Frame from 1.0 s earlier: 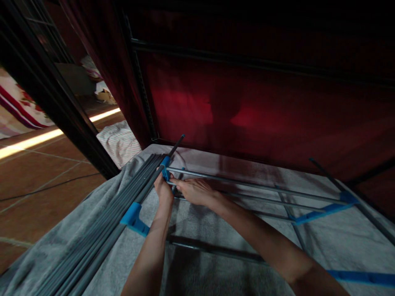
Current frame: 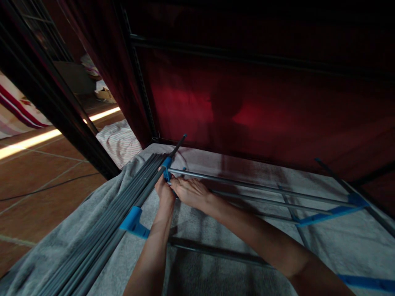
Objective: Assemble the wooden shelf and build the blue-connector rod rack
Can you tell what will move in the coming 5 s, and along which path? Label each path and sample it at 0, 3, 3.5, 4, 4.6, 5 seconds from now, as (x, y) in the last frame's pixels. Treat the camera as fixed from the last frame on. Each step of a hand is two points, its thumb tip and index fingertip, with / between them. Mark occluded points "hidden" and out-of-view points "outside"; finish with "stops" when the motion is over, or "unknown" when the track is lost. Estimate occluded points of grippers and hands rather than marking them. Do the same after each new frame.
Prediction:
metal rack frame with blue connectors: (250, 213) (291, 225) (291, 225) (294, 226) (298, 229) (301, 230)
gray metal rod: (253, 186) (253, 186) (258, 199) (261, 186) stops
gray metal rod: (247, 197) (237, 195) (243, 197) stops
right hand: (175, 187)/(172, 182) (239, 219)/(231, 208) (331, 233)/(343, 222) unknown

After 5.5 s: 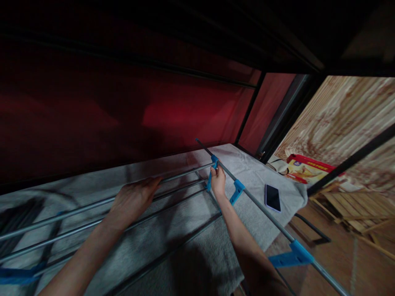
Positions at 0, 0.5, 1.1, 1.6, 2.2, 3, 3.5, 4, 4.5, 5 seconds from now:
metal rack frame with blue connectors: (176, 205) (167, 208) (159, 211) (161, 210) (161, 209) (160, 209) (163, 209) (151, 218) (126, 236) (127, 236)
gray metal rod: (136, 190) (147, 186) stops
gray metal rod: (139, 205) (135, 207) (143, 205) (145, 205) (146, 203) (145, 202) (147, 201) (130, 208) (130, 212) (135, 209)
left hand: (156, 186)/(162, 179) (175, 199)/(179, 190) (193, 186)/(194, 184) (200, 183)/(202, 180) (207, 179)/(207, 179) (206, 178)/(206, 177) (206, 178)/(206, 179) (199, 190)/(201, 179) outside outside

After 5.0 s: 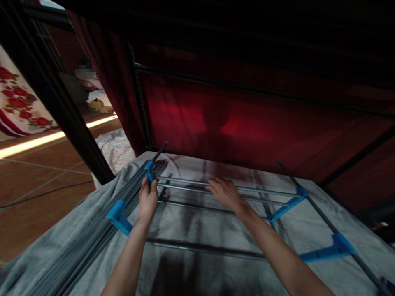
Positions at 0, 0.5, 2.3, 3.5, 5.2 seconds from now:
metal rack frame with blue connectors: (210, 209) (210, 210) (227, 212) (214, 209) (220, 209)
gray metal rod: (216, 193) (220, 195) (231, 198) (206, 192) (206, 192)
left hand: (155, 180)/(156, 179) (157, 180)/(156, 175) (158, 178)/(158, 178) (178, 203)/(176, 197) (209, 209)/(211, 208)
right hand: (208, 186)/(210, 187) (208, 184)/(211, 186) (155, 178)/(156, 180) (259, 226)/(253, 218) (271, 225)/(268, 217)

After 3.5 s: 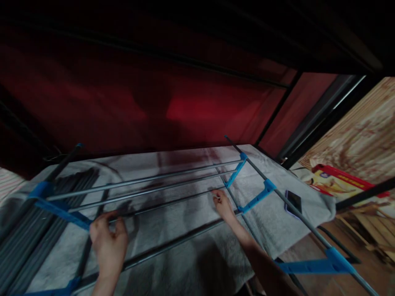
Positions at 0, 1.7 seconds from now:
metal rack frame with blue connectors: (173, 202) (183, 198)
left hand: (120, 219)/(116, 213) (169, 204)/(172, 202)
right hand: (217, 198)/(212, 193) (227, 191)/(224, 186)

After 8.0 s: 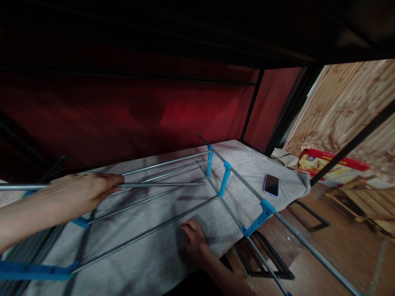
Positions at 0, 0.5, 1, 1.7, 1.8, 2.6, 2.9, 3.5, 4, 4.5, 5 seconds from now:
metal rack frame with blue connectors: (160, 195) (160, 195) (160, 195) (160, 195) (160, 195) (160, 195) (160, 195) (160, 195) (160, 195) (167, 192) (173, 190)
gray metal rod: (93, 186) (134, 190) (148, 212) (155, 215) (151, 215) (146, 209) (148, 205) (150, 202) (150, 200) (148, 199) (148, 197)
left hand: (121, 181)/(118, 178) (165, 185)/(166, 185) (170, 202)/(171, 201) (169, 210)/(174, 207) (167, 210)/(172, 206) (161, 203)/(162, 200) (162, 199)/(164, 198) (164, 196)/(164, 195) (164, 195)/(164, 195) (163, 192)/(164, 190) (162, 191)/(165, 189)
right hand: (189, 238)/(179, 232) (189, 240)/(179, 233) (190, 236)/(181, 229) (207, 196)/(209, 194) (208, 193)/(210, 191) (200, 178)/(202, 180) (199, 175)/(202, 177) stops

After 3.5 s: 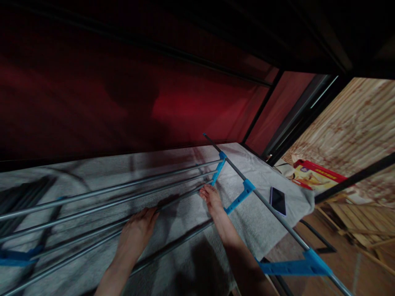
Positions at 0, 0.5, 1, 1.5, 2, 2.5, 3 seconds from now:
metal rack frame with blue connectors: (157, 206) (157, 206) (163, 203) (167, 201) (167, 201) (164, 208) (164, 208)
gray metal rod: (136, 224) (137, 221) (133, 218) (134, 215) (137, 213) (143, 213) (141, 213)
left hand: (156, 214)/(157, 210) (157, 213)/(156, 210) (156, 209)/(156, 204) (154, 206)/(158, 202) (156, 205)/(159, 201) (154, 212)/(160, 198) (14, 290)/outside

